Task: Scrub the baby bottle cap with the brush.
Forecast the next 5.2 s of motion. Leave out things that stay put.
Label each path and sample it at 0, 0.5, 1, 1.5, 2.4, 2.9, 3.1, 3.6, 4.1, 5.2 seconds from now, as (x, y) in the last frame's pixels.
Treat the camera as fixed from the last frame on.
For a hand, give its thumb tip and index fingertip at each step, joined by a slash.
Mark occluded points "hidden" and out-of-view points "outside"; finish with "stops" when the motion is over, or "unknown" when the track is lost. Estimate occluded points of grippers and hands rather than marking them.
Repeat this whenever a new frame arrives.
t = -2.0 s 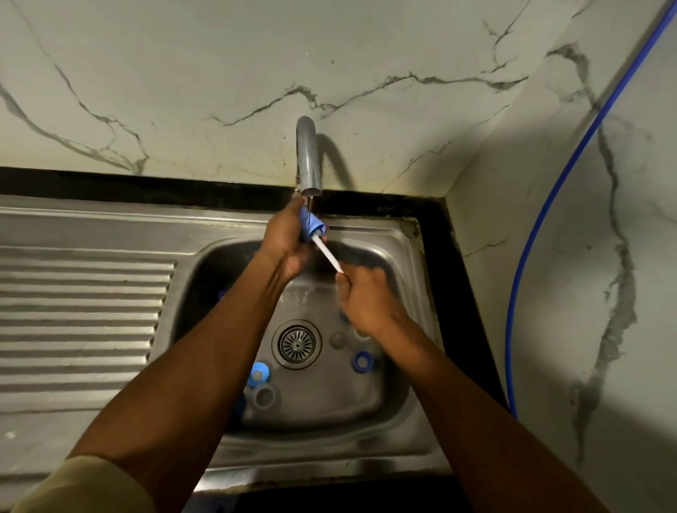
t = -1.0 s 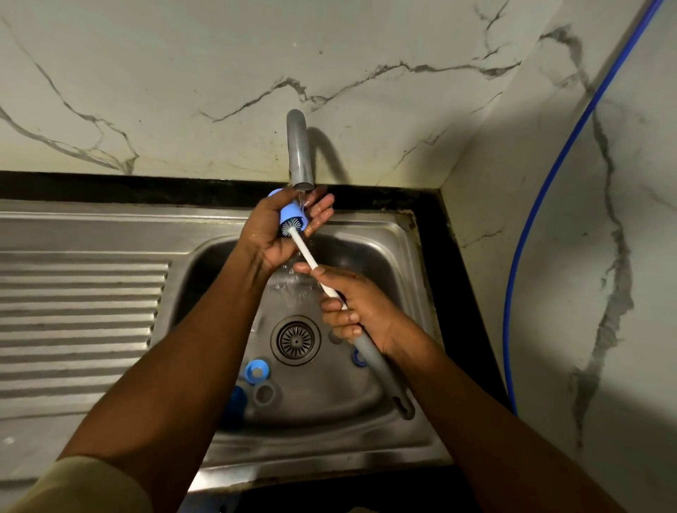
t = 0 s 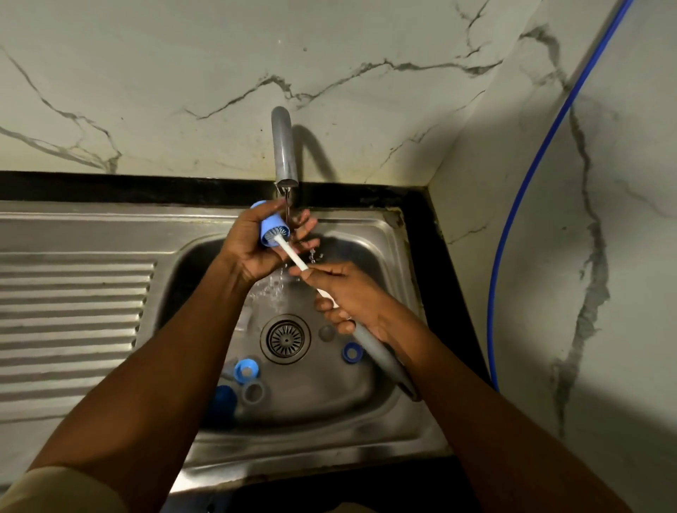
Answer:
grey and white bottle brush: (333, 304) (332, 313) (323, 303) (331, 311) (325, 307) (328, 305) (324, 310) (325, 303) (328, 315) (328, 319)
blue baby bottle cap: (271, 224) (253, 219) (274, 236) (280, 229) (277, 227) (283, 227) (279, 226) (281, 232) (276, 229) (274, 237)
left hand: (290, 205)/(294, 208) (274, 206)/(266, 221) (271, 205)/(285, 216) (272, 208)/(291, 218) (284, 192)/(290, 202) (287, 198)/(298, 208) (289, 197)/(293, 205) (284, 198)/(297, 212) (254, 203)/(285, 211) (273, 199)/(288, 215)
right hand: (306, 270)/(292, 275) (316, 287)/(311, 300) (303, 266)/(291, 278) (315, 270)/(302, 283) (307, 268)/(296, 282) (315, 262)/(304, 274) (307, 268)/(297, 278) (304, 258)/(297, 266) (302, 272)/(297, 281) (306, 279)/(298, 283)

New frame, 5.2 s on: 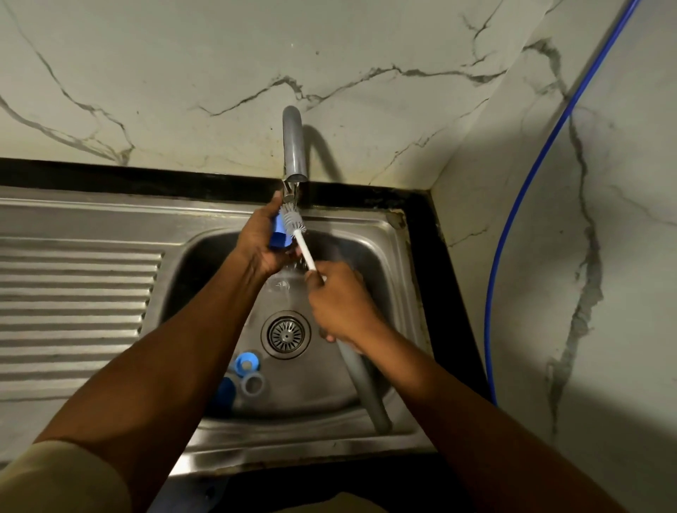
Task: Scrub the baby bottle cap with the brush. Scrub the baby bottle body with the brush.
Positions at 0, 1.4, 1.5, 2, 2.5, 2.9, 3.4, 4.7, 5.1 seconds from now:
grey and white bottle brush: (331, 312) (335, 306) (342, 297) (340, 313) (336, 296) (347, 299) (339, 318) (355, 348) (354, 347)
blue baby bottle cap: (280, 232) (290, 228) (299, 234) (291, 217) (298, 223) (290, 229) (252, 272) (256, 277) (233, 263)
left hand: (281, 195)/(295, 211) (280, 201)/(300, 217) (302, 218)/(307, 221) (304, 227)/(302, 209) (309, 235)/(303, 215) (303, 237)/(288, 226) (260, 273)/(249, 266) (271, 300)/(269, 287) (261, 296)/(258, 283)
right hand: (312, 272)/(303, 276) (318, 265)/(308, 275) (330, 255)/(316, 267) (317, 264)/(316, 274) (319, 251)/(315, 257) (336, 256)/(329, 274) (327, 281)/(319, 297) (341, 311)/(332, 317) (341, 310)/(332, 314)

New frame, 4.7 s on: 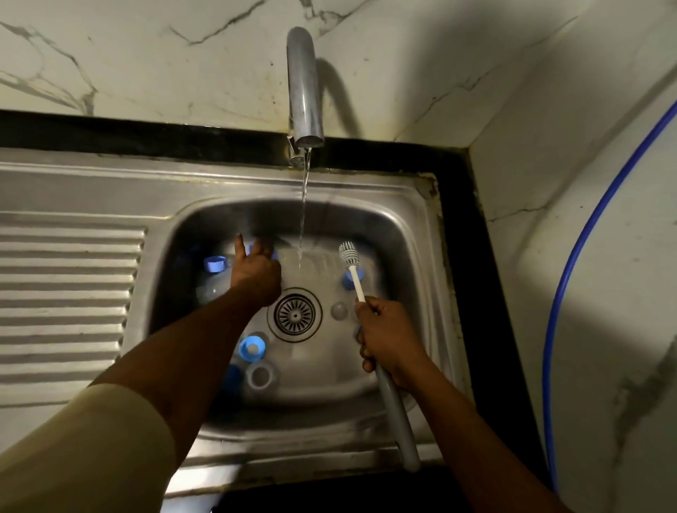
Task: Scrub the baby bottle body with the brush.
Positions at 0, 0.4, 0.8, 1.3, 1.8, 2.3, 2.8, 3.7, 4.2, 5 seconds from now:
grey and white bottle brush: (377, 347) (375, 346) (384, 352) (402, 360) (414, 362) (380, 373) (366, 345) (367, 299) stops
blue baby bottle cap: (260, 250) (233, 233) (248, 244) (244, 250) stops
clear baby bottle body: hidden hidden hidden (370, 304) (370, 304) (302, 255) (302, 214) (302, 191) (291, 191) (287, 186)
left hand: (277, 279)/(275, 262) (266, 274)/(262, 257) (266, 272)/(262, 254) (336, 315)/(337, 298) (370, 325)/(360, 289) (317, 265)/(311, 246) (291, 196)/(309, 198) (314, 192)/(294, 168) (297, 165)/(286, 171) (308, 170)/(298, 179)
right hand: (361, 303)/(349, 310) (361, 302)/(350, 306) (371, 305)/(361, 308) (392, 313)/(379, 318) (400, 315)/(387, 326) (356, 315)/(343, 329) (339, 280)/(323, 287) (343, 258)/(338, 268) (344, 265)/(340, 270) (347, 269)/(342, 265)

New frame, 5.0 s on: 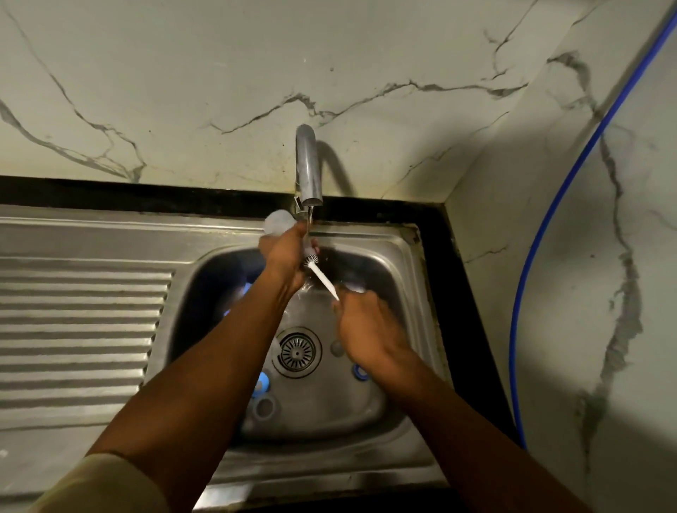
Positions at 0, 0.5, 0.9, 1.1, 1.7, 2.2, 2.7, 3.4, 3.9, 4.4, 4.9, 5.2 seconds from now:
grey and white bottle brush: (360, 330) (357, 333) (356, 338) (370, 330) (362, 336) (356, 335) (346, 331) (336, 321) (346, 335) (345, 334) (348, 316) (347, 319)
clear baby bottle body: (292, 235) (301, 224) (294, 232) (297, 231) (312, 242) (301, 250) (308, 257) (308, 250) (313, 251) (315, 253) (314, 242) (310, 247)
left hand: (309, 223)/(301, 229) (312, 210)/(319, 216) (302, 219)/(308, 225) (304, 217)/(304, 223) (301, 230)/(323, 237) (315, 257)/(306, 234) (339, 263)/(327, 249) (329, 258)/(322, 242) (329, 249)/(310, 235) (335, 248)/(316, 235) (333, 253)/(322, 231) (337, 254)/(313, 228)
right hand: (342, 300)/(337, 298) (332, 285)/(320, 286) (326, 292)/(314, 296) (342, 296)/(339, 302) (342, 283)/(330, 286) (328, 282)/(314, 287) (320, 281)/(310, 286) (317, 276)/(307, 278) (317, 291)/(305, 294) (322, 287)/(307, 292) (322, 274)/(314, 275) (321, 279)/(312, 279)

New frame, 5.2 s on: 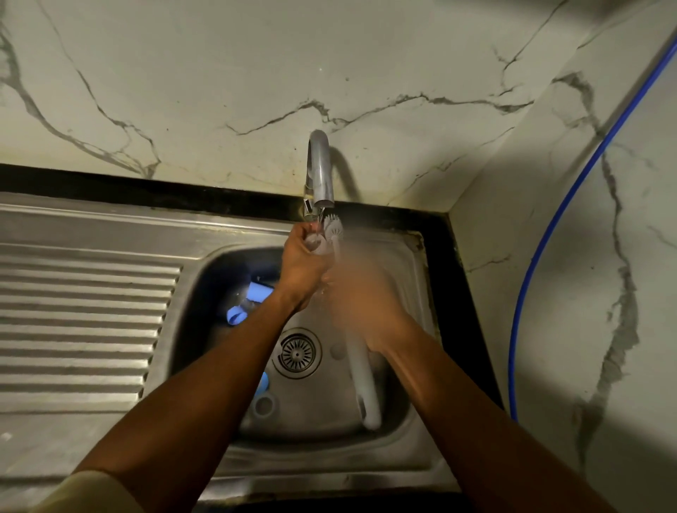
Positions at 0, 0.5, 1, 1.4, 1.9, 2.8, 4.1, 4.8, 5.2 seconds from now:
grey and white bottle brush: (352, 319) (353, 343) (355, 310) (365, 340) (379, 311) (358, 322) (341, 325) (361, 317) (361, 319)
clear baby bottle body: (318, 249) (317, 243) (329, 249) (313, 240) (320, 232) (311, 231) (283, 237) (312, 236) (297, 236)
left hand: (344, 257)/(321, 231) (324, 248)/(313, 225) (334, 264)/(328, 234) (324, 256)/(318, 227) (331, 249)/(319, 203) (302, 208)/(308, 209) (294, 216)/(301, 217) (302, 226)/(315, 233) (316, 223)/(306, 230)
right hand: (329, 279)/(320, 279) (329, 294)/(315, 298) (331, 269)/(326, 267) (334, 287)/(321, 293) (340, 267)/(323, 277) (326, 277)/(310, 283) (311, 288)/(296, 293) (334, 282)/(325, 288) (338, 289)/(340, 293)

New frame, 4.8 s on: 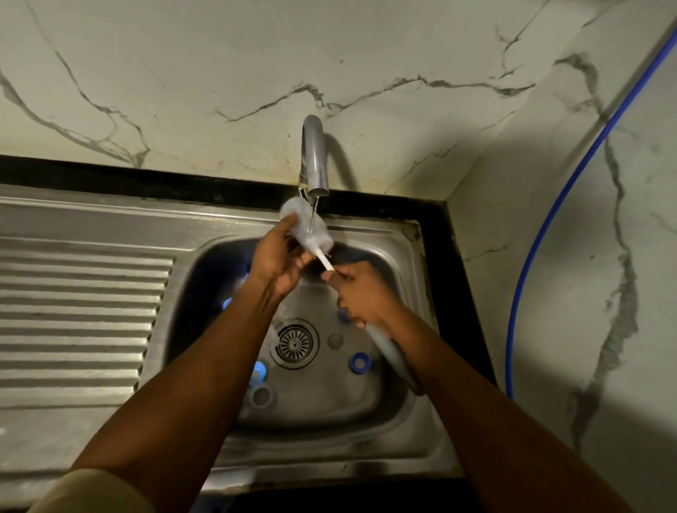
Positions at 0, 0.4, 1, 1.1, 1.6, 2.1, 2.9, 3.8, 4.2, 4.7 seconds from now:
grey and white bottle brush: (358, 307) (358, 309) (354, 318) (356, 330) (363, 327) (362, 319) (387, 337) (359, 331) (342, 330) (343, 313)
clear baby bottle body: (307, 225) (292, 225) (297, 221) (283, 224) (291, 213) (288, 210) (302, 231) (311, 255) (303, 238) (315, 236)
left hand: (297, 215)/(310, 222) (311, 211)/(301, 219) (302, 204)/(304, 207) (294, 200)/(296, 206) (291, 190)/(299, 199) (293, 194)/(312, 202) (288, 232)/(274, 200) (321, 261)/(319, 237) (331, 256)/(316, 237) (333, 249)/(317, 235)
right hand: (329, 272)/(321, 278) (334, 279)/(336, 284) (327, 279)/(318, 281) (323, 283)/(305, 286) (333, 284)/(314, 285) (334, 278)/(313, 278) (352, 290)/(343, 295) (335, 287)/(321, 285) (317, 284)/(305, 281) (321, 265)/(313, 268)

